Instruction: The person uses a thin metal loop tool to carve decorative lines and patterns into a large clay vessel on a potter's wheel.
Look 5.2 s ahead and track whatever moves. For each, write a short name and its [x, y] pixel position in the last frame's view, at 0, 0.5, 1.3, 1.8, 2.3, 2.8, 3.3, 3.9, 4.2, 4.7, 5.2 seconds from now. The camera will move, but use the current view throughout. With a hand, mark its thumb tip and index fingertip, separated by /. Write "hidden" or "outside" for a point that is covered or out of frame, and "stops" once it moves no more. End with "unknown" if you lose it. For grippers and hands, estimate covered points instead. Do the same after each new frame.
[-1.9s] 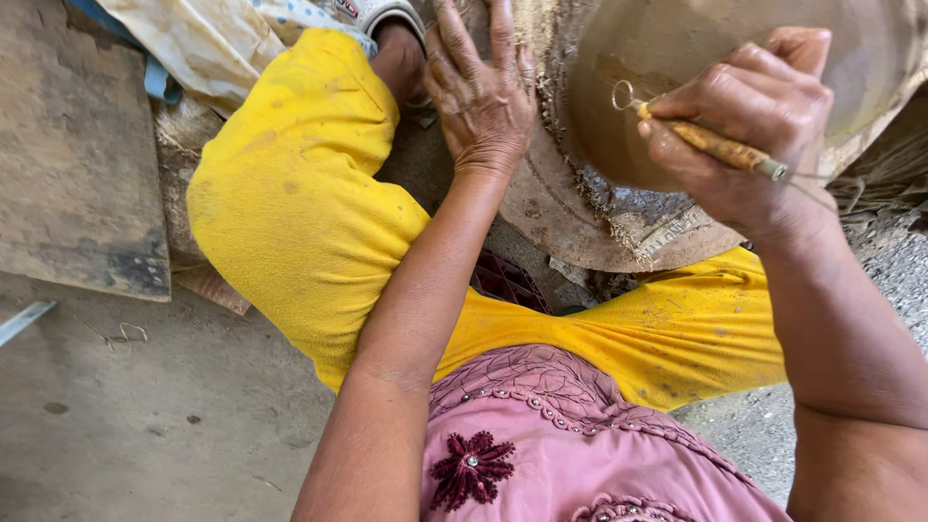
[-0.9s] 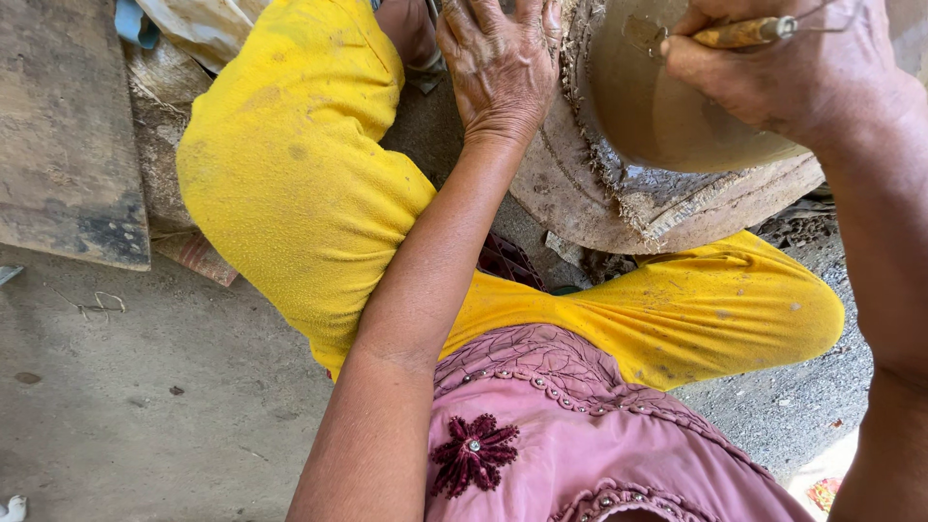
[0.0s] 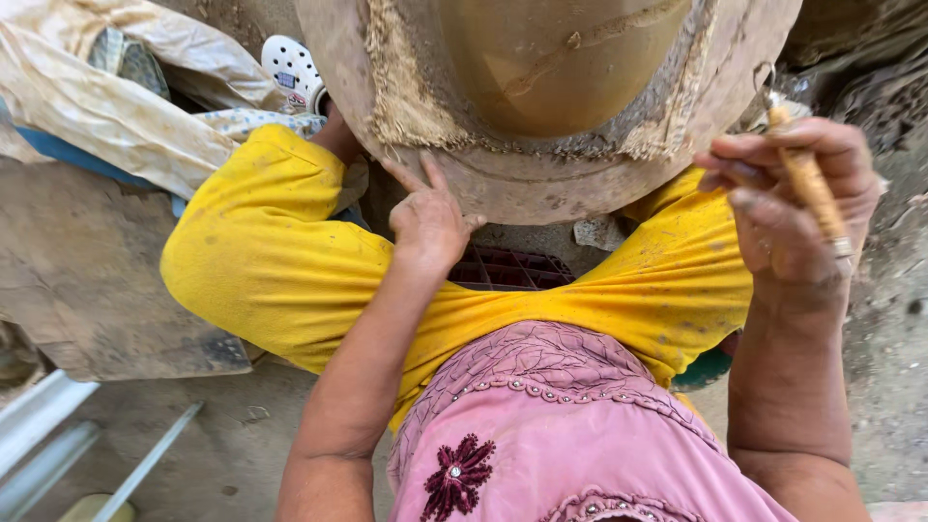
wire loop tool with wooden handle: [806, 177] [802, 72] [753, 32] [739, 52] [732, 57] [725, 61] [701, 92] [696, 92] [703, 61] [694, 72] [686, 83]
large brown clay vessel: [558, 29] outside outside [540, 32] stops
round potter's wheel with burlap mat: [548, 51] [555, 30] [535, 9] [531, 45] stops
left hand: [482, 214]/[420, 146] outside [402, 81]/[360, 47] [410, 88]/[365, 56] [410, 87]/[365, 56] [409, 89]/[366, 57] [408, 91]/[365, 60] [407, 93]/[364, 61] [409, 91]/[357, 61] [428, 94]/[393, 51] [430, 98]/[393, 55]
right hand: [753, 191]/[767, 140] [768, 30]/[778, 5] outside/[730, 1] [724, 1]/outside unknown

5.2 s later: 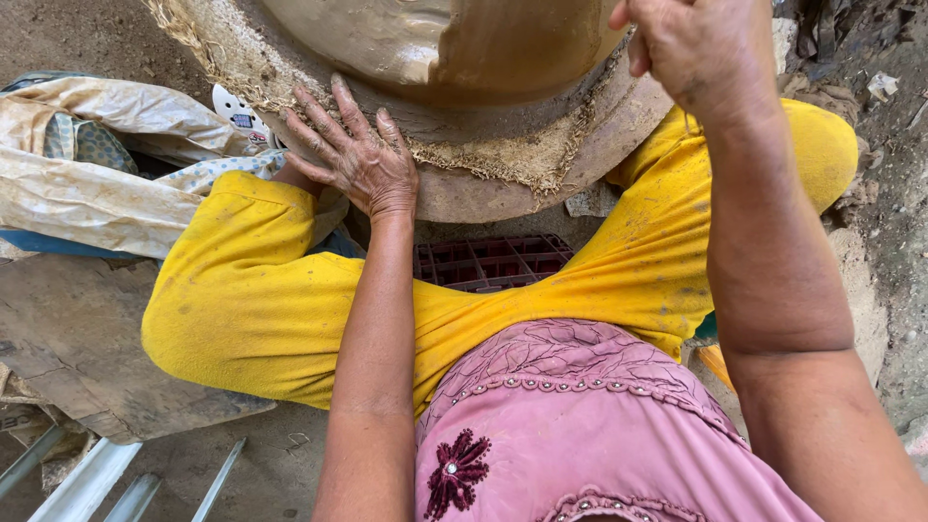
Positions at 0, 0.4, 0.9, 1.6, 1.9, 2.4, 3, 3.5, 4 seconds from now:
wire loop tool with wooden handle: [628, 40] [625, 49] [613, 67] [610, 90] [606, 99] [598, 106] [591, 114] [582, 138] hidden
left hand: [381, 110]/[331, 78] [379, 110]/[330, 78] [378, 108]/[329, 78] [381, 106]/[331, 77] [381, 106]/[332, 77] [381, 106]/[332, 75] [378, 104]/[330, 73] [379, 106]/[331, 77] [481, 173]/[460, 144]
right hand: outside/[615, 24] [624, 32]/[613, 67] [611, 73]/[602, 34] [608, 94]/[611, 53] [606, 95]/[608, 57] [601, 106]/[603, 70] [590, 116]/[595, 86] [581, 131]/[584, 106] [522, 189]/[509, 162]

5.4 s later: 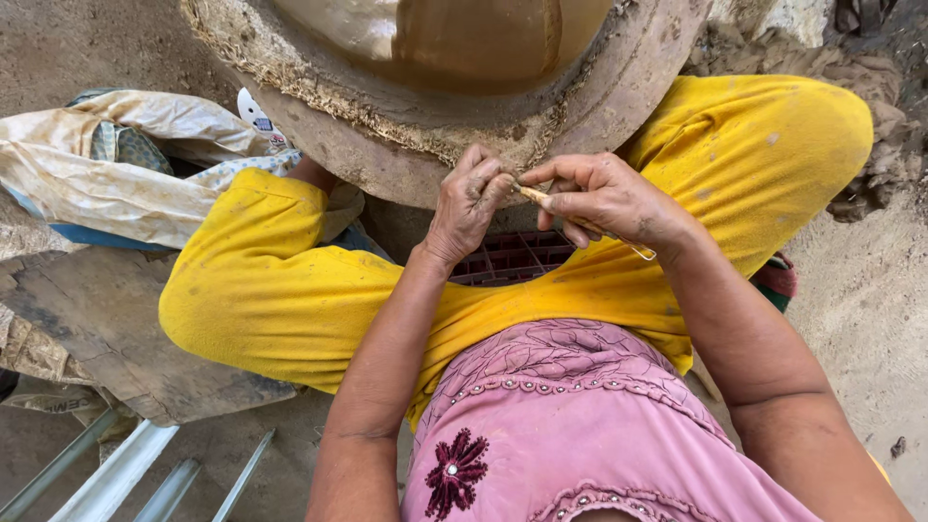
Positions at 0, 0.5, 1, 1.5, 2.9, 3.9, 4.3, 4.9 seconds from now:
wire loop tool with wooden handle: [573, 215] [564, 158] [561, 264] outside hidden outside hidden hidden
left hand: [508, 177]/[504, 180] [458, 142]/[445, 145] [510, 220]/[504, 223] [472, 170]/[469, 162] [678, 146]/[642, 110] [573, 159]/[528, 103] [570, 165]/[522, 112] [560, 170]/[506, 110]
right hand: [548, 198]/[522, 179] [553, 160]/[542, 127] [545, 259]/[524, 227] outside [699, 194]/[705, 159] [694, 61]/[698, 42] [672, 33]/[680, 2] [691, 145]/[692, 128]

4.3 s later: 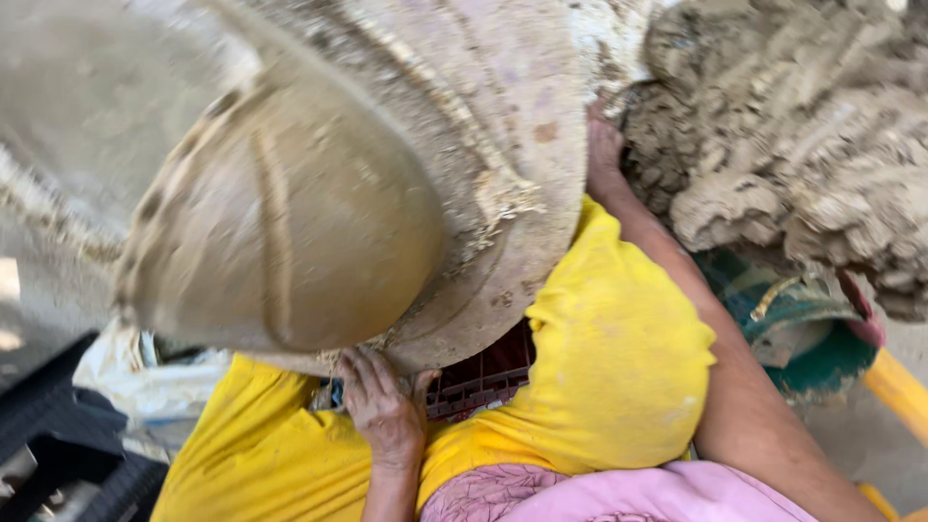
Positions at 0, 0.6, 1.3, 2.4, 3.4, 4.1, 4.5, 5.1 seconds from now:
thin clay-covered carving stick: hidden hidden [807, 372] outside outside [321, 426] [257, 430] [248, 396]
large brown clay vessel: [246, 188] [246, 188] [246, 188] [246, 188] [246, 188] [246, 188] [246, 188] [199, 211]
round potter's wheel with burlap mat: [304, 145] [304, 145] [304, 145] [304, 145] [304, 145] [304, 145] [304, 145] [230, 210]
left hand: [436, 368]/[368, 345] [432, 370]/[357, 343] [413, 363]/[344, 337] [256, 480]/outside [335, 488]/[325, 472] [202, 492]/[125, 506] [226, 380]/[171, 356] [260, 338]/[203, 318]
right hand: [574, 125]/[571, 92] [628, 245]/[630, 219] [765, 389]/[758, 378] outside [389, 490]/[371, 469] [317, 374]/[288, 385] [208, 354]/[156, 364] [204, 316]/[159, 315]

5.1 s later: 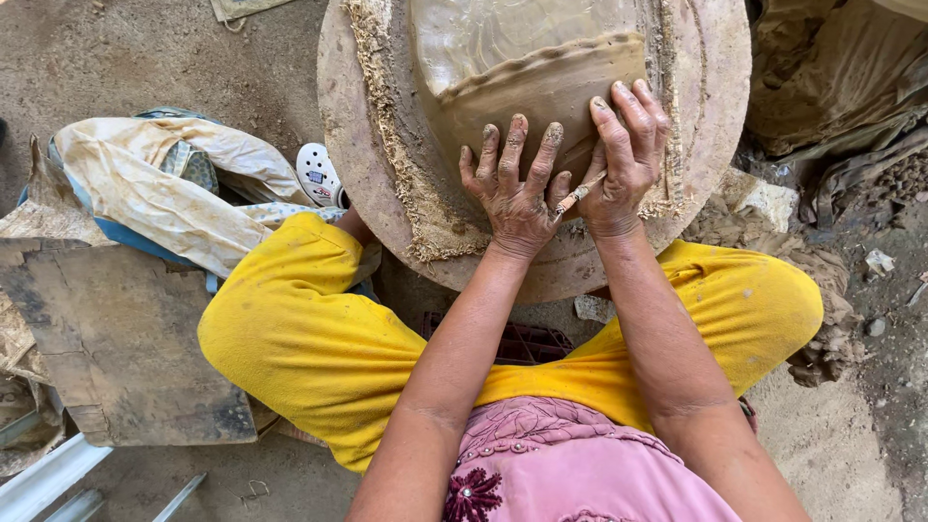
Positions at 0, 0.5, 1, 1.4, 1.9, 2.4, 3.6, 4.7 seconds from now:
thin clay-covered carving stick: [583, 188] [582, 186] [579, 189] [570, 189] [568, 186] [623, 173] [610, 183] [574, 130]
large brown clay vessel: [532, 80] [533, 83] [540, 92] [540, 93] [546, 93] [555, 97] [598, 65] [513, 281]
round potter's wheel with burlap mat: [534, 96] [534, 98] [539, 107] [539, 108] [543, 107] [547, 108] [566, 88] [508, 150]
left hand: [568, 169]/[556, 130] [569, 169]/[555, 130] [570, 171]/[556, 129] [563, 172]/[552, 130] [562, 173]/[553, 127] [550, 173]/[508, 113] [403, 142]/[336, 77] [484, 163]/[455, 113]
right hand: [604, 126]/[594, 104] [603, 127]/[594, 102] [603, 132]/[595, 105] [599, 136]/[594, 107] [598, 137]/[594, 107] [637, 116]/[658, 92] [606, 146]/[634, 101] [615, 128]/[614, 86]

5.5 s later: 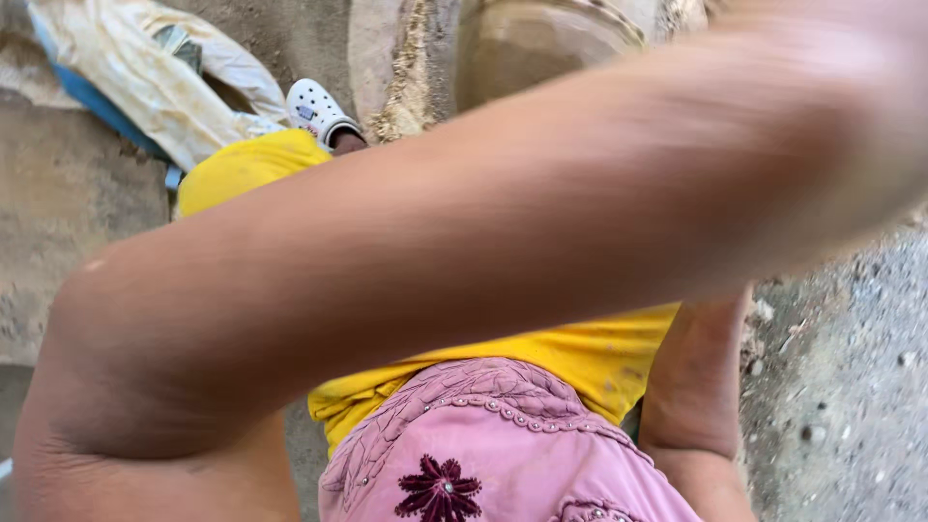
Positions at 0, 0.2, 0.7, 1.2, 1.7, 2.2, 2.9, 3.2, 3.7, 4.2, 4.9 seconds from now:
thin clay-covered carving stick: hidden hidden hidden hidden hidden [591, 202] [601, 117] [437, 80] [428, 83] [424, 86] [426, 77]
left hand: [475, 143]/[456, 107] [442, 151]/[426, 120] [485, 103]/[474, 81] [491, 101]/[484, 91] [495, 128]/[495, 128] [497, 202]/[508, 195] [444, 202]/[422, 150] [450, 201]/[436, 166] stops
right hand: [829, 159]/[802, 127] [846, 166]/[816, 140] [840, 290]/[807, 267] [846, 318]/[808, 296] [786, 299]/[746, 283] [593, 180]/[555, 190] [526, 134]/[526, 124] [439, 112]/[443, 104] [448, 121]/[457, 115] [451, 108]/[452, 112] [463, 100]/[463, 106]

